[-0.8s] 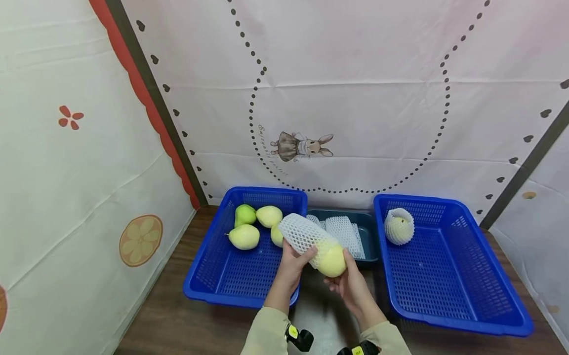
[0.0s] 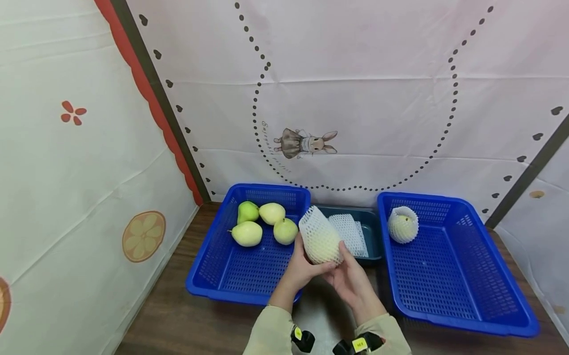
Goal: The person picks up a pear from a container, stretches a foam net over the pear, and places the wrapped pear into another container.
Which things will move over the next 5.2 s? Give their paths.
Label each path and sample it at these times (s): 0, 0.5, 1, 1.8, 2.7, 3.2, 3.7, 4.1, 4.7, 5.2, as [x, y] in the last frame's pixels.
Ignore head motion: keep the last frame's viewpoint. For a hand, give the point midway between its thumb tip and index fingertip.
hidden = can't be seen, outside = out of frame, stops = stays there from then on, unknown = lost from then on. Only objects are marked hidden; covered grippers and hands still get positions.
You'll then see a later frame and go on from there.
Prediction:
pale yellow pear: [325, 248] [328, 246] [328, 243] [404, 204] [432, 230] stops
white foam net: [320, 238] [326, 235] [329, 235] [412, 197] [438, 224] stops
left hand: [310, 242] [311, 242] [312, 244] [311, 243] [312, 244] [312, 244] [312, 244] [311, 244] [236, 221] [234, 231]
right hand: [324, 239] [329, 238] [323, 233] [396, 200] [426, 227] [427, 228] [406, 237] [375, 247] stops

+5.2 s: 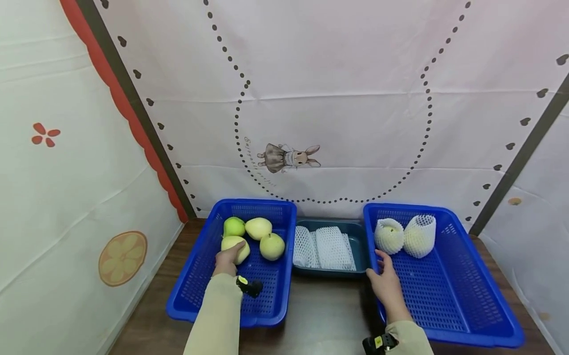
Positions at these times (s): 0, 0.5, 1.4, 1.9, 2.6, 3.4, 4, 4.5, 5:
pale yellow pear: [235, 248] [232, 233] [279, 241] [317, 253] [332, 283] [334, 295] stops
left hand: [220, 247] [222, 232] [269, 239] [306, 251] [320, 282] [323, 293] [291, 271] [277, 277] [277, 278]
right hand: [361, 257] [362, 258] [361, 257] [362, 258] [361, 258] [362, 258] [361, 258] [338, 228] [320, 239]

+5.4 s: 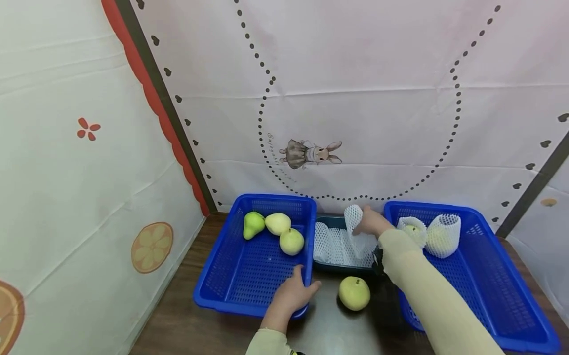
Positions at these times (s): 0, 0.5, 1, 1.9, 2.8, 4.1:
pale yellow pear: [354, 293] [354, 293] [354, 293] [354, 293] [354, 290] [351, 270]
white foam net: [359, 231] [337, 254] [338, 254] [304, 249] [305, 250] [311, 246]
left hand: [299, 270] [317, 241] [312, 246] [287, 234] [287, 235] [294, 237]
right hand: [345, 221] [324, 239] [346, 239] [343, 242] [339, 286] [342, 260]

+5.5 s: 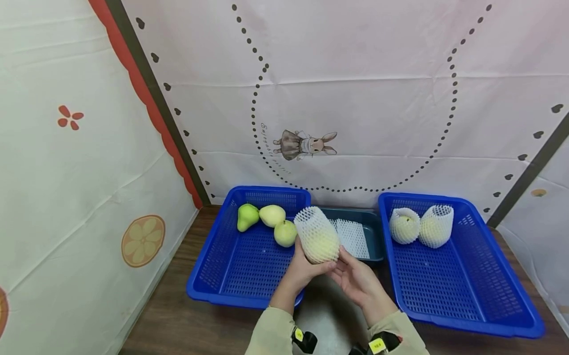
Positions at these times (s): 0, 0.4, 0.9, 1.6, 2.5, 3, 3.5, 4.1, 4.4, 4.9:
pale yellow pear: [321, 246] [320, 244] [323, 244] [400, 219] [409, 252] [409, 252] stops
white foam net: [317, 236] [316, 235] [323, 235] [409, 212] [409, 245] [410, 246] [413, 250] stops
left hand: [308, 240] [307, 241] [310, 242] [311, 240] [311, 239] [311, 239] [312, 239] [302, 215] [274, 212] [275, 234]
right hand: [323, 244] [327, 248] [317, 233] [388, 211] [399, 245] [398, 247] [408, 232] [374, 247] stops

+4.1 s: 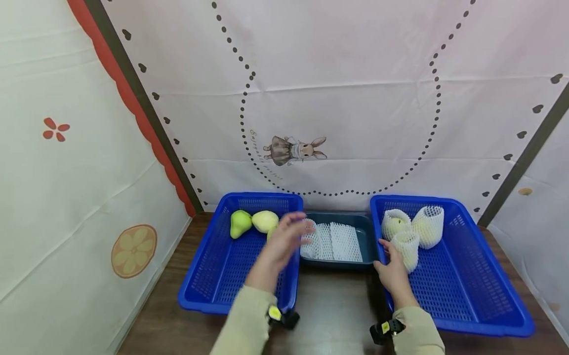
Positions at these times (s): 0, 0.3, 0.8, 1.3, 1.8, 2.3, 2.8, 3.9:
pale yellow pear: [271, 236] [271, 236] [281, 240] [278, 243] [279, 231] [281, 229] [287, 236] [335, 259]
left hand: [293, 220] [266, 217] [268, 240] [269, 241] [269, 228] [269, 224] [275, 230] [324, 253]

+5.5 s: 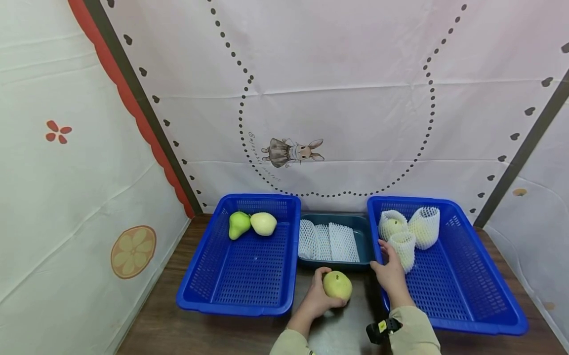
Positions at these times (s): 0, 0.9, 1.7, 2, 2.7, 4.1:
white foam net: [343, 243] [343, 243] [339, 242] [341, 237] [319, 248] [287, 247]
left hand: [325, 283] [283, 268] [283, 270] [284, 270] [286, 250] [269, 235]

